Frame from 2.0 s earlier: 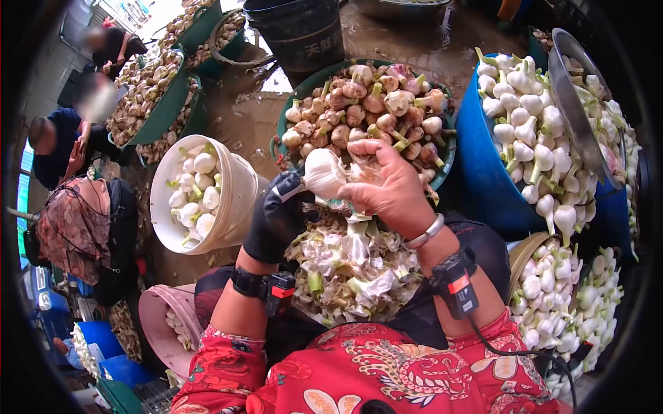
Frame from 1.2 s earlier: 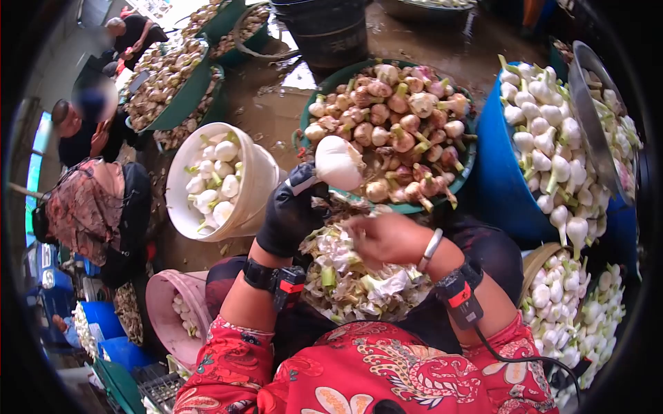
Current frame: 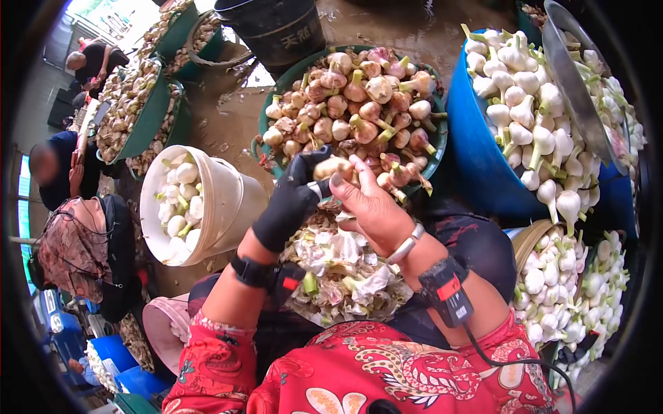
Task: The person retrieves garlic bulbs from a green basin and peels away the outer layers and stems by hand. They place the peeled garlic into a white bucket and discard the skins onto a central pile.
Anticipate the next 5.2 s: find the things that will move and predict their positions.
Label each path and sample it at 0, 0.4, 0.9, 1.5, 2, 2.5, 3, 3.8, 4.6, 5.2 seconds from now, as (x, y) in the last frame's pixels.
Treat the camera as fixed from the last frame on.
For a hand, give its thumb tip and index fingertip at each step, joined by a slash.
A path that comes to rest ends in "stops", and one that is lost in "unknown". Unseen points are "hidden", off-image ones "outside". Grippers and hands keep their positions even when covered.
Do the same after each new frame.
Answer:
tan garlic bulb with short green stem: (334, 169) (319, 195) (327, 187) (323, 197) (330, 210) (325, 219) (279, 187) (293, 187) (125, 294) hidden
left hand: (335, 181)/(329, 155) (290, 196)/(298, 176) (293, 194)/(298, 179) (296, 201)/(302, 186) (303, 209)/(307, 186) (304, 222)/(302, 189) (252, 186)/(265, 193) (283, 205)/(287, 186) (121, 293)/(117, 287) (358, 190)/(361, 184)
right hand: (335, 178)/(349, 161) (307, 223)/(312, 174) (317, 210)/(328, 168) (336, 184)/(323, 177) (338, 189)/(320, 197) (326, 191)/(312, 190) (392, 173)/(376, 155) (360, 181)/(364, 187) (369, 164)/(365, 164) (415, 125)/(411, 123)

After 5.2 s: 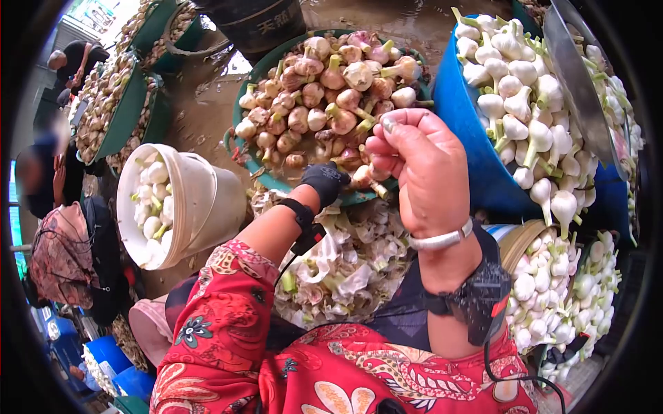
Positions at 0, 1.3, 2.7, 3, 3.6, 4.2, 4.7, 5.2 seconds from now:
garlic bulb with thick green stem: hidden (279, 193) (275, 205) (273, 251) (245, 200) hidden hidden hidden
left hand: (336, 185)/(340, 177) (252, 185)/(266, 184) (249, 206)/(256, 198) (261, 223)/(265, 207) (225, 196)/(231, 183) (144, 201)/(138, 179) (355, 247)/(362, 235) (340, 160)/(341, 154)
right hand: (392, 120)/(387, 119) (270, 223)/(275, 161) (289, 182)/(267, 192) (270, 219)/(251, 247) (271, 213)/(269, 211) (321, 173)/(316, 167) (450, 101)/(439, 92) (410, 117)/(405, 107)

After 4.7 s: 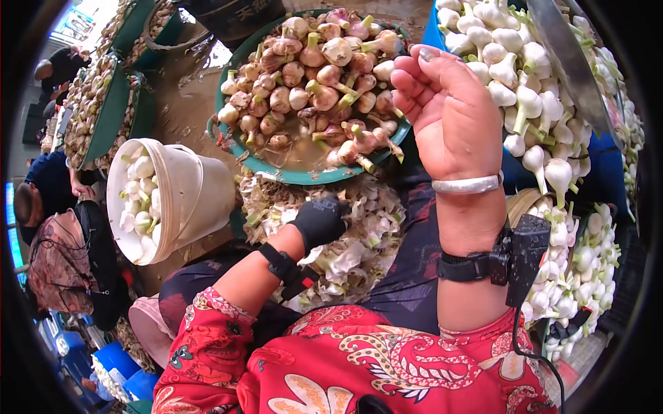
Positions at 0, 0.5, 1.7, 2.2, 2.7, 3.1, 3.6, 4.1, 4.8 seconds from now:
pinkish garlic bulb with long green stem: hidden (326, 149) (272, 164) (267, 161) (272, 201) (273, 185) (193, 172) (115, 170) hidden
small pinkish garlic bulb with stem: hidden hidden hidden hidden hidden hidden (330, 178) (345, 162) (354, 150)
left hand: (344, 223)/(350, 211) (321, 133)/(322, 128) (233, 160)/(242, 147) (236, 178)/(238, 157) (240, 189)/(242, 166) (219, 196)/(233, 163) (169, 176)/(184, 157) (116, 181)/(112, 163) (352, 147)/(342, 142)
right hand: (425, 58)/(414, 51) (383, 75)/(378, 67) (259, 186)/(262, 136) (256, 178)/(263, 134) (270, 177)/(250, 202) (286, 154)/(257, 166) (254, 252)/(254, 242) (294, 167)/(295, 163) (406, 70)/(400, 59)

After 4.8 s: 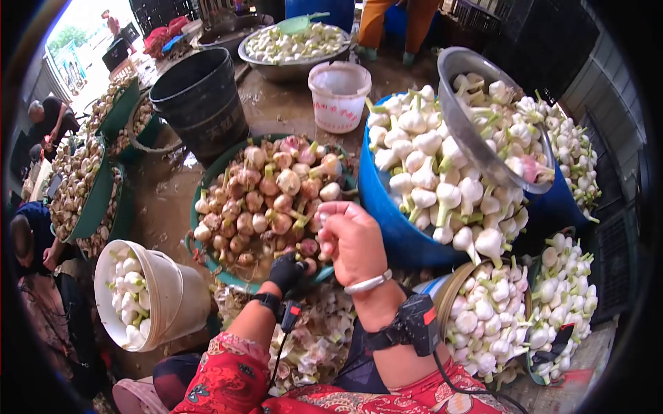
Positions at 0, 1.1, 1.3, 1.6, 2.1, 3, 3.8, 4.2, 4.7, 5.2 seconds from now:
small pinkish garlic bulb with stem: (308, 266) (209, 297) (213, 296) (223, 288) (231, 287) hidden hidden hidden hidden hidden
slender tan garlic bulb with green stem: (324, 257) (324, 257) (324, 257) (324, 257) (324, 257) (324, 257) (296, 258) (280, 258) (256, 265) (252, 281)
left hand: (306, 262)/(299, 258) (201, 292)/(211, 279) (205, 291)/(213, 279) (213, 290)/(213, 282) (212, 294)/(209, 265) (119, 289)/(118, 279) (332, 255)/(334, 247) (248, 273)/(256, 260) (212, 280)/(220, 273) (222, 293)/(223, 286)
right hand: (325, 219)/(322, 210) (224, 295)/(217, 265) (228, 282)/(221, 262) (243, 257)/(225, 270) (238, 289)/(230, 276) (269, 352)/(264, 345) (335, 219)/(335, 213) (255, 285)/(264, 252) (231, 291)/(235, 262) (235, 285)/(233, 277)

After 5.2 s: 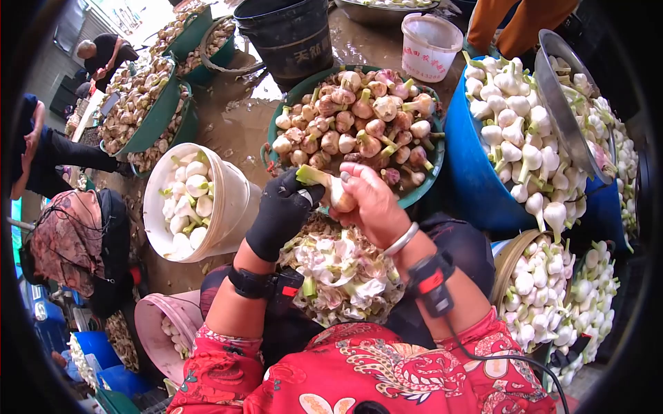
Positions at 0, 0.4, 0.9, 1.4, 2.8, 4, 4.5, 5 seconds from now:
slender tan garlic bulb with green stem: (340, 194) (340, 209) (340, 202) (296, 181) hidden hidden hidden hidden
purple-streaked garlic bulb: hidden hidden hidden hidden (361, 175) (350, 206) (323, 195) (288, 172)
left hand: (321, 192)/(323, 184) (308, 199)/(316, 181) (317, 193)/(324, 173) (274, 182)/(281, 165) (338, 169)/(347, 165) (332, 203)/(336, 188) (300, 192)/(306, 185) (274, 182)/(283, 185)
right hand: (342, 182)/(336, 176) (344, 186)/(327, 199) (341, 178)/(337, 182) (334, 261)/(330, 253) (353, 194)/(355, 156) (349, 179)/(340, 182) (350, 168)/(339, 185) (374, 154)/(360, 154)

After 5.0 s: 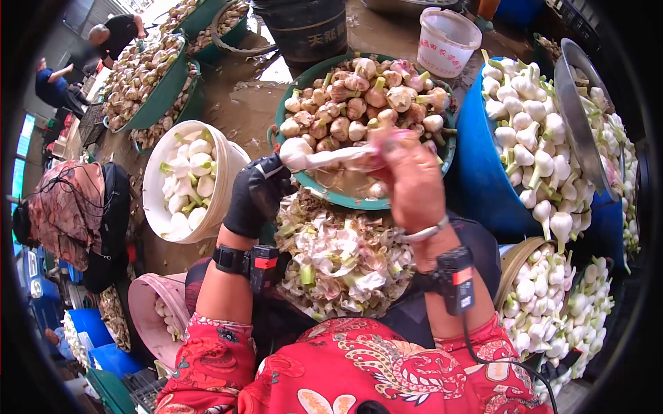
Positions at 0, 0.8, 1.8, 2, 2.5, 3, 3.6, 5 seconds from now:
purple-streaked garlic bulb: (296, 154) (210, 160) hidden hidden hidden hidden hidden hidden
brownish garlic bulb with green stem: hidden hidden (380, 187) (377, 169) (346, 177) (348, 177) (352, 203) hidden
left hand: (281, 164)/(290, 168) (191, 160)/(195, 157) (379, 174)/(375, 172) (362, 155)/(362, 157) (315, 161)/(322, 159) (324, 174)/(329, 159) (330, 190)/(338, 169) (368, 186)/(361, 178)
right hand: (391, 142)/(375, 141) (348, 186)/(341, 194) (438, 159)/(435, 145) (415, 169)/(421, 142) (341, 183)/(347, 153) (360, 162)/(352, 153) (360, 175)/(343, 179) (441, 140)/(430, 132)

